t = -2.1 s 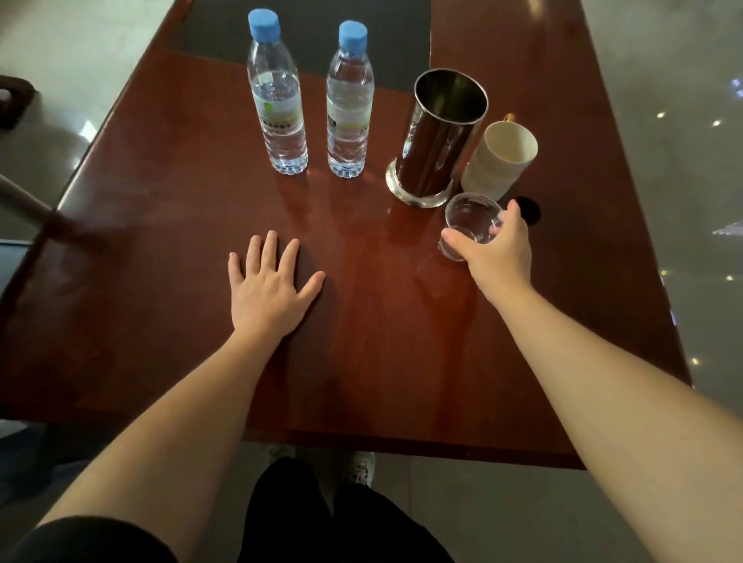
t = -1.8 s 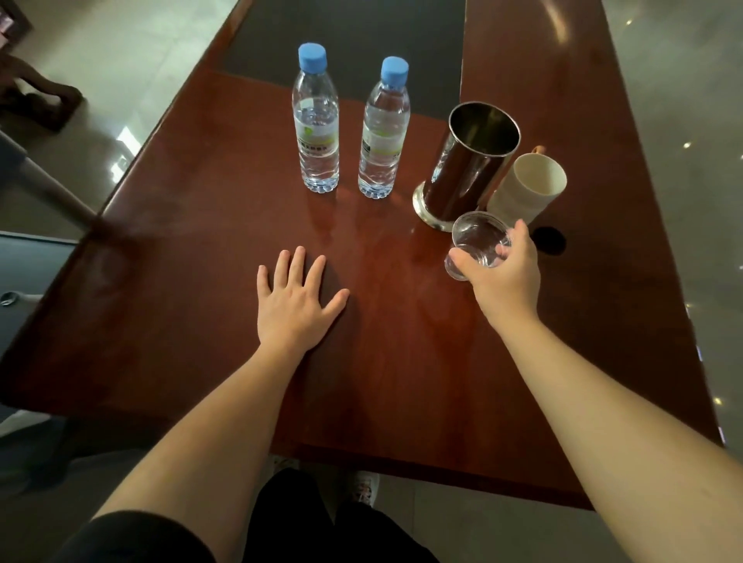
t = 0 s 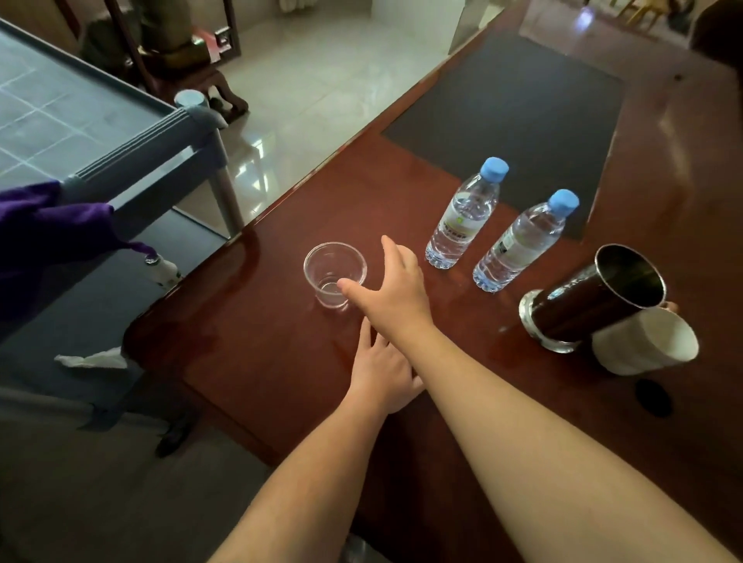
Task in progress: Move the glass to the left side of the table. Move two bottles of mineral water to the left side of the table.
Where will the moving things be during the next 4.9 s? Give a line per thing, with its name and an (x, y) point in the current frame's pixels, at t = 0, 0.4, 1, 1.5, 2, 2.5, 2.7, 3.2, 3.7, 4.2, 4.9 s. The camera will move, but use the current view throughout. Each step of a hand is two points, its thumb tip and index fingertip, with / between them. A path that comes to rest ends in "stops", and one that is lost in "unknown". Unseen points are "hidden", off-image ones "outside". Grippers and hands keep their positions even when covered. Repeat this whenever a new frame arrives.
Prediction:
water bottle with blue cap: (464, 216) (464, 216) (464, 216) (464, 216) (470, 214) (405, 167) (322, 168) (197, 274) stops
water bottle with blue cap: (522, 243) (522, 243) (522, 243) (522, 243) (516, 240) (480, 213) (426, 180) (287, 192) (266, 221) stops
right hand: (343, 277)/(386, 233) (449, 261)/(477, 244) (523, 241)/(592, 218) (525, 186)/(581, 201) (523, 206)/(534, 206) (483, 170)/(490, 169) (424, 132)/(433, 131) (261, 148)/(273, 147) (226, 183)/(243, 181) (249, 162)/(284, 135) (574, 267)/(618, 224)

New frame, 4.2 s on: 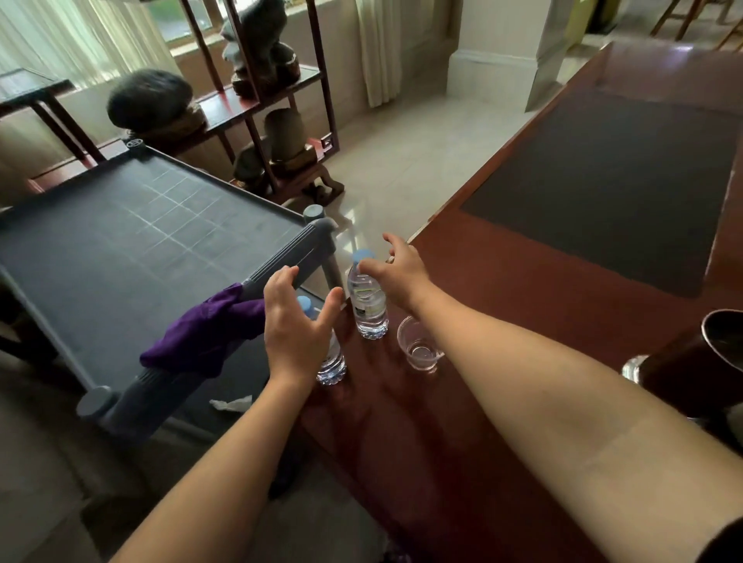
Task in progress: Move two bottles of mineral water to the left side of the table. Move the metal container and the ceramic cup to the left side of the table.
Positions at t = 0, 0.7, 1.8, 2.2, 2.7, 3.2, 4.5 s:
tall shiny metal container: (691, 367) (691, 367) (691, 367) (709, 360) (597, 282) (440, 248) (425, 256)
white ceramic mug: outside outside outside outside (713, 334) (535, 254) (468, 237)
left hand: (336, 291)/(294, 271) (627, 319)/(590, 250) outside/(694, 312) outside/(721, 319) (646, 301)/(604, 249) (475, 246)/(424, 219) (454, 251)/(393, 229)
right hand: (359, 263)/(382, 235) (657, 346)/(706, 302) outside outside (674, 323)/(741, 314) (510, 253)/(555, 234) (449, 235)/(493, 213)

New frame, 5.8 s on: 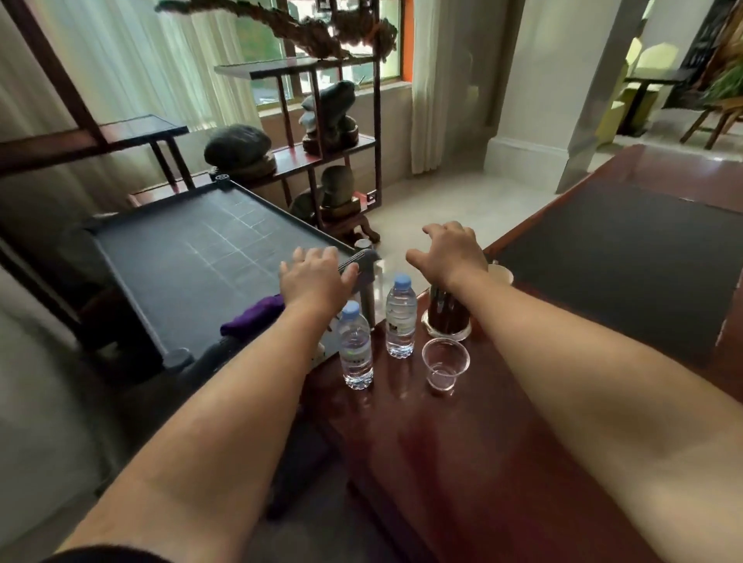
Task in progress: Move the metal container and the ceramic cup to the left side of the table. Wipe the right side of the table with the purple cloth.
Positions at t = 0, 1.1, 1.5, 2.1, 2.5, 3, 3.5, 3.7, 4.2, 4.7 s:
purple cloth: (255, 317) (271, 319) (269, 281) (542, 353) (719, 465) outside outside outside outside (637, 501)
left hand: (355, 263)/(331, 251) (250, 302)/(246, 308) (246, 265)/(243, 250) (527, 321)/(524, 302) (703, 422)/(694, 393) (610, 442)/(599, 423) (541, 484)/(535, 447) stops
right hand: (409, 248)/(427, 227) (255, 304)/(289, 294) (257, 269)/(278, 260) (546, 335)/(556, 318) (735, 445)/outside outside outside outside outside (585, 486)/(585, 470)

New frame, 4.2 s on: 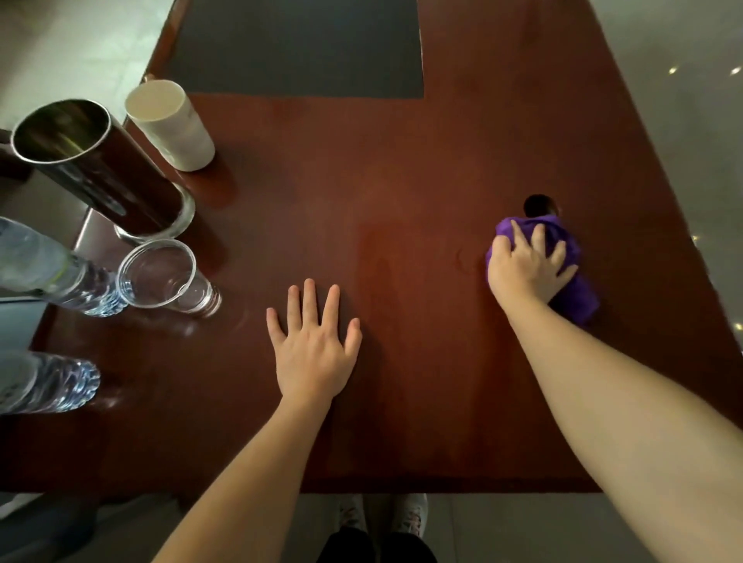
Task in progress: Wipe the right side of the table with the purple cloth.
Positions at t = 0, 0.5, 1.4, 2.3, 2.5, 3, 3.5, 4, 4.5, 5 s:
purple cloth: (542, 265) (427, 262) (425, 235) (392, 182) (363, 179) (511, 181) (334, 201) (455, 163) (491, 302) (496, 341)
right hand: (503, 237)/(514, 225) (386, 285)/(381, 267) (369, 241)/(377, 222) (372, 185)/(372, 177) (323, 196)/(326, 189) (465, 178)/(476, 170) (283, 227)/(281, 208) (409, 170)/(416, 159) (441, 323)/(447, 299) (443, 360)/(446, 330)

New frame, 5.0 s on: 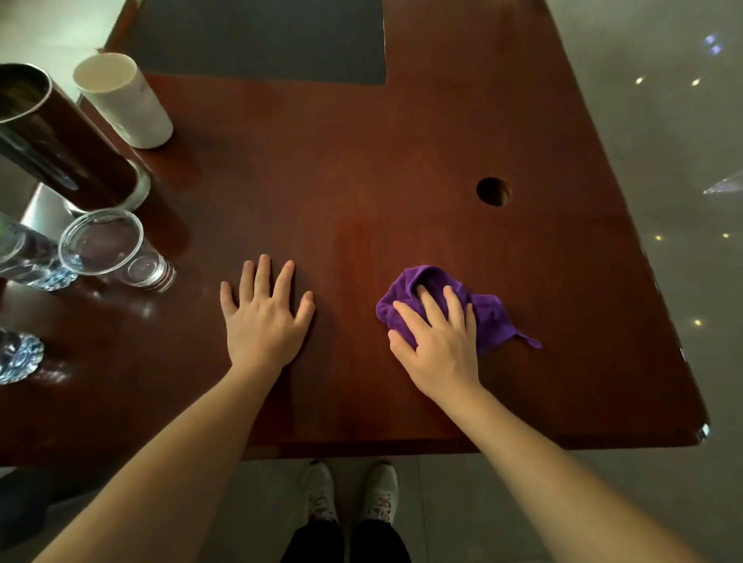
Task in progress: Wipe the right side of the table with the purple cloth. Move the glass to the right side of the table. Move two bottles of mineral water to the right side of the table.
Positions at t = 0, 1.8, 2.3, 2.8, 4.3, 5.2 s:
clear plastic cup: (115, 250) (126, 229) (355, 194) (434, 224) stops
purple cloth: (443, 310) (429, 331) stops
right hand: (394, 329)/(399, 303) (120, 262)/(145, 203) (334, 225)/(368, 184) (412, 244)/(448, 210) (199, 235)/(225, 179) outside

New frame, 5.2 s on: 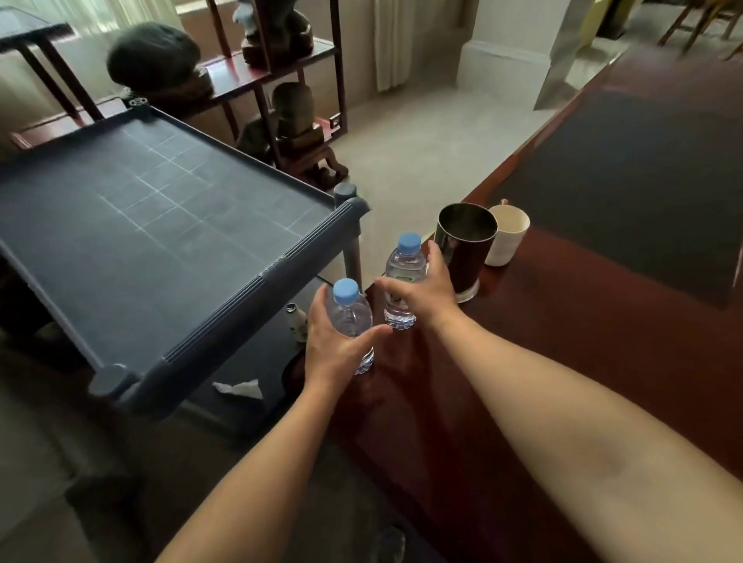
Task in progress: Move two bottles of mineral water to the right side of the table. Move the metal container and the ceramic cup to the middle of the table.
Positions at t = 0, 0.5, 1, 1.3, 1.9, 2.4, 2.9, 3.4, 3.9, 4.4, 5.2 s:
water bottle with blue cap: (352, 325) (365, 314) (453, 301) (572, 302) outside outside outside outside stops
water bottle with blue cap: (403, 281) (406, 281) (508, 289) (650, 312) outside outside outside outside outside outside hidden
left hand: (390, 326)/(326, 285) (389, 314)/(354, 289) (483, 303)/(446, 273) (603, 308)/(573, 271) outside outside outside outside/(733, 306) outside (531, 231)/(485, 202) (480, 266)/(455, 219)
right hand: (372, 282)/(420, 247) (381, 276)/(410, 261) (479, 278)/(514, 264) (608, 291)/(654, 287) outside outside outside outside outside (609, 240)/(639, 215) (491, 244)/(546, 219)

